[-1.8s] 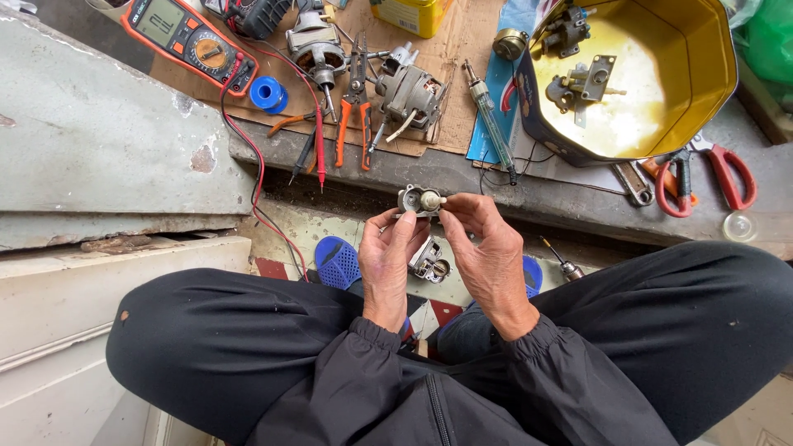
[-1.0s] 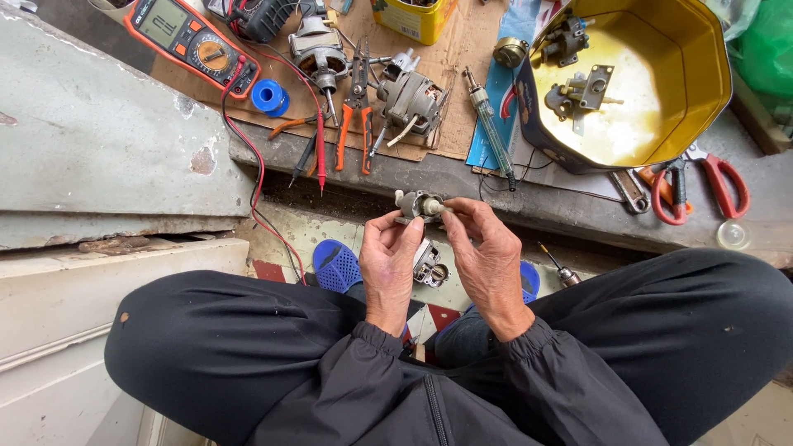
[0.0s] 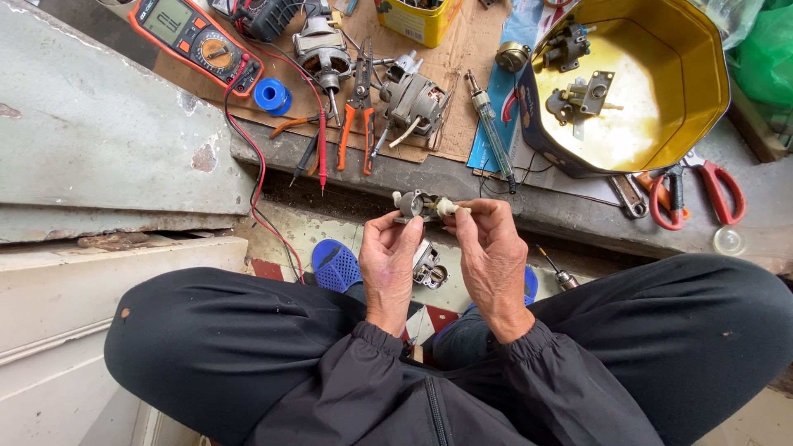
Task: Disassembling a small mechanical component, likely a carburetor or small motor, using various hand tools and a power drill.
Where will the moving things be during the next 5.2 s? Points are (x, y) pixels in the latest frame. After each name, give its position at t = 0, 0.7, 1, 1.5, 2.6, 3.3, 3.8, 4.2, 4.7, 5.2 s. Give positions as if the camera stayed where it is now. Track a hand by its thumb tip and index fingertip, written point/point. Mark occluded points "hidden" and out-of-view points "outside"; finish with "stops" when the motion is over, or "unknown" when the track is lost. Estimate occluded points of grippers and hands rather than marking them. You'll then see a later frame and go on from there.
small grey gearbox housing: (416, 206) (417, 206) (418, 205) (389, 190) (464, 142) stops
white plastic gear shaft: (447, 208) (466, 202) (467, 203) (479, 197) (524, 195) (506, 205) (502, 217) (492, 236) (451, 262) (439, 262)
grey fan motor with shaft: (428, 265) (428, 265) (428, 265) (428, 265) (428, 265) (427, 264) (422, 259) (410, 243) (403, 239) (398, 239)
left hand: (419, 223)/(402, 214) (410, 220)/(400, 214) (407, 217)/(400, 211) (380, 196)/(371, 192) (462, 157)/(443, 148) (427, 239)/(401, 261) (428, 238)/(396, 262) (401, 213)/(392, 227) (406, 216)/(371, 226) (408, 217)/(367, 231)
right hand: (462, 212)/(464, 206) (494, 203)/(493, 203) (496, 201)/(492, 206) (508, 199)/(502, 202) (548, 201)/(546, 202) (533, 209)/(531, 211) (530, 217)/(528, 221) (521, 233)/(517, 235) (465, 259)/(466, 256) (451, 263)/(449, 255)

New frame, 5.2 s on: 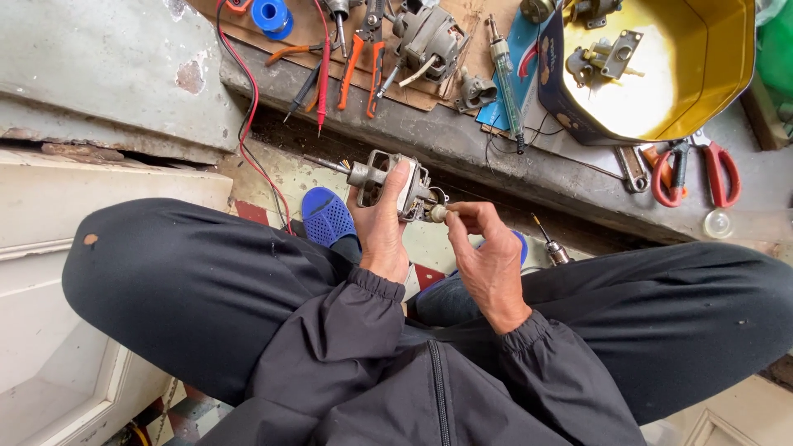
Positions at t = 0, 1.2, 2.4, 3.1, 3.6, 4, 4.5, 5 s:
white plastic gear shaft: (439, 213) (442, 196) (435, 187) (439, 191) (452, 203) (462, 203) (449, 183) (447, 186)
grey fan motor with shaft: (395, 186) (401, 178) (400, 161) (410, 153) (429, 163) (440, 166) (421, 150) (419, 153)
dark gearbox cover: (579, 66) (579, 66) (579, 66) (579, 66) (579, 66) (579, 66) (583, 64) (533, 128)
grey gearbox with link arm: (618, 55) (618, 55) (618, 55) (618, 55) (628, 53) (662, 48) stops
left hand: (411, 162)/(360, 177) (407, 162)/(375, 168) (384, 149)/(403, 145) (368, 137)/(396, 132) (391, 140)/(415, 139) (403, 144)/(426, 144) (383, 119)/(406, 127) (384, 131)/(396, 128)
right hand: (451, 215)/(450, 207) (446, 202)/(450, 206) (425, 219)/(463, 147) (449, 200)/(472, 130) (626, 69)/(634, 32) (587, 81)/(610, 70) (579, 81)/(597, 78) (522, 152)/(548, 112)

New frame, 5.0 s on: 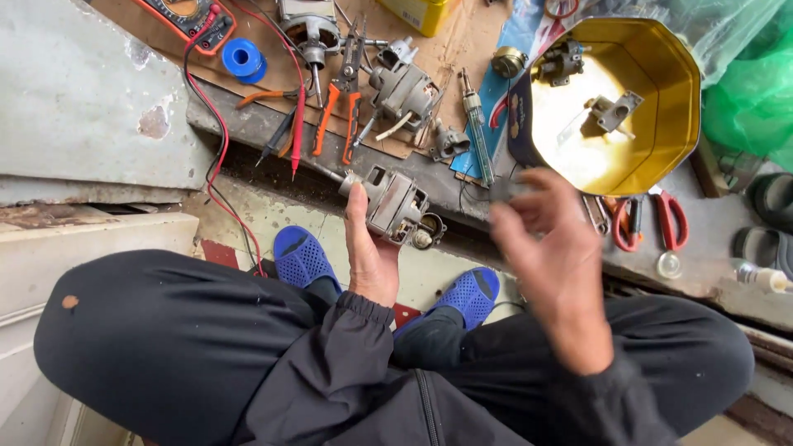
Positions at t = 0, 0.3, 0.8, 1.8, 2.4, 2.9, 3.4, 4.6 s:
white plastic gear shaft: (421, 238) hidden hidden (433, 267) stops
grey fan motor with shaft: (393, 206) (395, 213) (395, 218) (403, 226) (400, 225) (408, 227) stops
dark gearbox cover: (506, 192) (430, 254) (433, 254) (433, 268) (433, 261) (439, 268) stops
left hand: (356, 185)/(369, 177) (362, 195)/(360, 193) (364, 198)/(360, 196) (371, 200)/(383, 201) (367, 202)/(380, 197) (378, 205)/(383, 197) (367, 204)/(387, 195) (369, 207)/(389, 197)
right hand: (495, 211)/(519, 174) (427, 261)/(447, 225) (423, 252)/(448, 225) (416, 280)/(452, 235) (422, 288)/(469, 229) (462, 268)/(460, 239) (446, 279)/(455, 240) (466, 257)/(463, 257)

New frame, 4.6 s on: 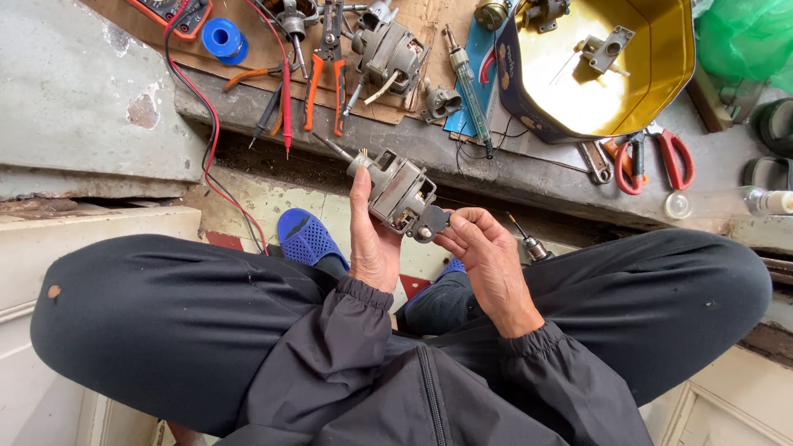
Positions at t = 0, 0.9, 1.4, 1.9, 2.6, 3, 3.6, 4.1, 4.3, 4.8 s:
white plastic gear shaft: (424, 233) (409, 195) (404, 196) (404, 200) (404, 196) (418, 216) (417, 224) (406, 220) (394, 221) (396, 208)
grey fan motor with shaft: (398, 191) (378, 163) (378, 165) (376, 171) (373, 164) (387, 179) (386, 187) (370, 186) (352, 188) (362, 175)
dark gearbox cover: (431, 222) (415, 184) (412, 185) (410, 188) (409, 185) (424, 204) (420, 215) (405, 213) (393, 214) (400, 199)
teal soldering iron: (467, 89) (467, 89) (467, 89) (476, 110) (459, 86) stops
left hand: (357, 173)/(378, 165) (342, 153)/(371, 145) (339, 155)/(369, 147) (339, 164)/(366, 156) (333, 142)/(352, 139) (354, 160)/(361, 156) (360, 164)/(352, 161) (344, 157)/(337, 167) (326, 148)/(314, 168) (329, 151)/(331, 153)
right hand: (459, 217)/(456, 218) (487, 20)/(489, 11) (462, 28)/(460, 7) (457, 31)/(457, 28) (448, 159)/(447, 148) (452, 196)/(454, 190) (433, 216)/(437, 209) (418, 213)/(423, 208) (409, 212)/(411, 206) (413, 192)/(416, 192)

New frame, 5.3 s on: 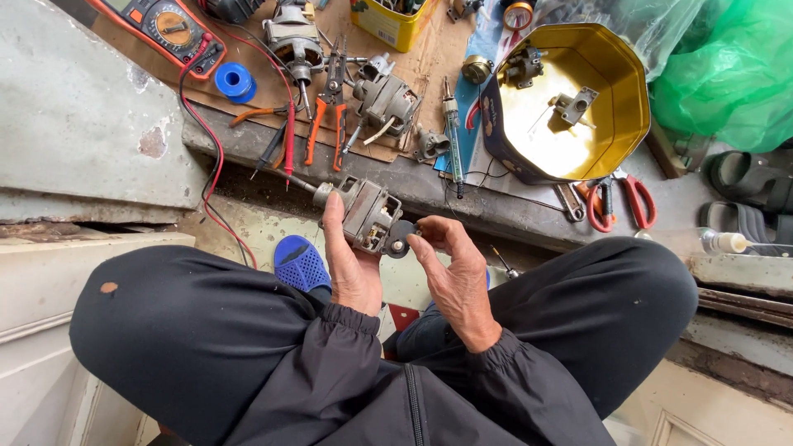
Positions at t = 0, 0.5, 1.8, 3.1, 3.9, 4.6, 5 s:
left hand: (333, 198)/(346, 191) (333, 199)/(350, 191) (339, 204)/(368, 192) stops
right hand: (411, 237)/(420, 221) (422, 240)/(419, 225) (421, 248)/(424, 236) (423, 254)/(424, 239) (424, 257)/(427, 238) (424, 254)/(429, 236) (422, 253)/(423, 241)

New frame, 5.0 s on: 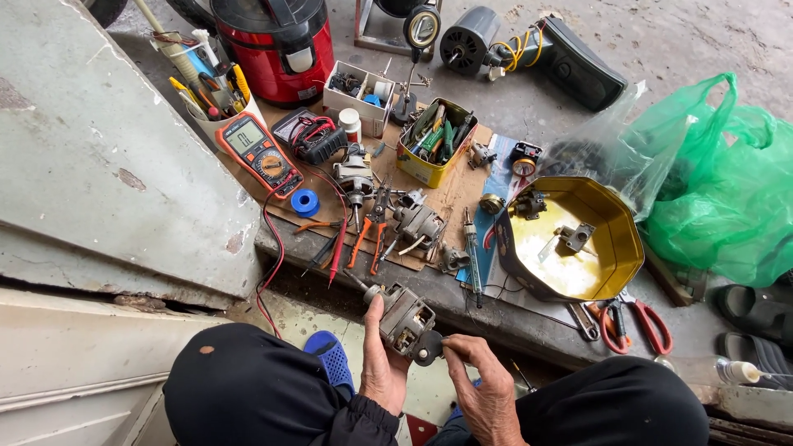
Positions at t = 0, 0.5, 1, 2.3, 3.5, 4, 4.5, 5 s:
white plastic gear shaft: (423, 354) (423, 356) (422, 354) (339, 199) (339, 197) (331, 199) (335, 201) (340, 201)
grey fan motor with shaft: (404, 320) (404, 322) (403, 320) (314, 166) (317, 165) (312, 168) (318, 170) (323, 171)
dark gearbox cover: (429, 346) (429, 347) (428, 345) (351, 189) (350, 189) (345, 193) (349, 194) (354, 195)
left hand: (374, 305)/(397, 299) (376, 306)/(398, 300) (374, 304)/(398, 299) (278, 129)/(300, 131) (280, 136)/(300, 140) (278, 138)/(298, 144) (284, 138)/(303, 144) (291, 139)/(310, 147)
right hand: (444, 360)/(445, 348) (444, 360)/(445, 349) (442, 359)/(442, 347) (472, 177)/(467, 172) (458, 187)/(458, 183) (452, 190)/(450, 189) stops

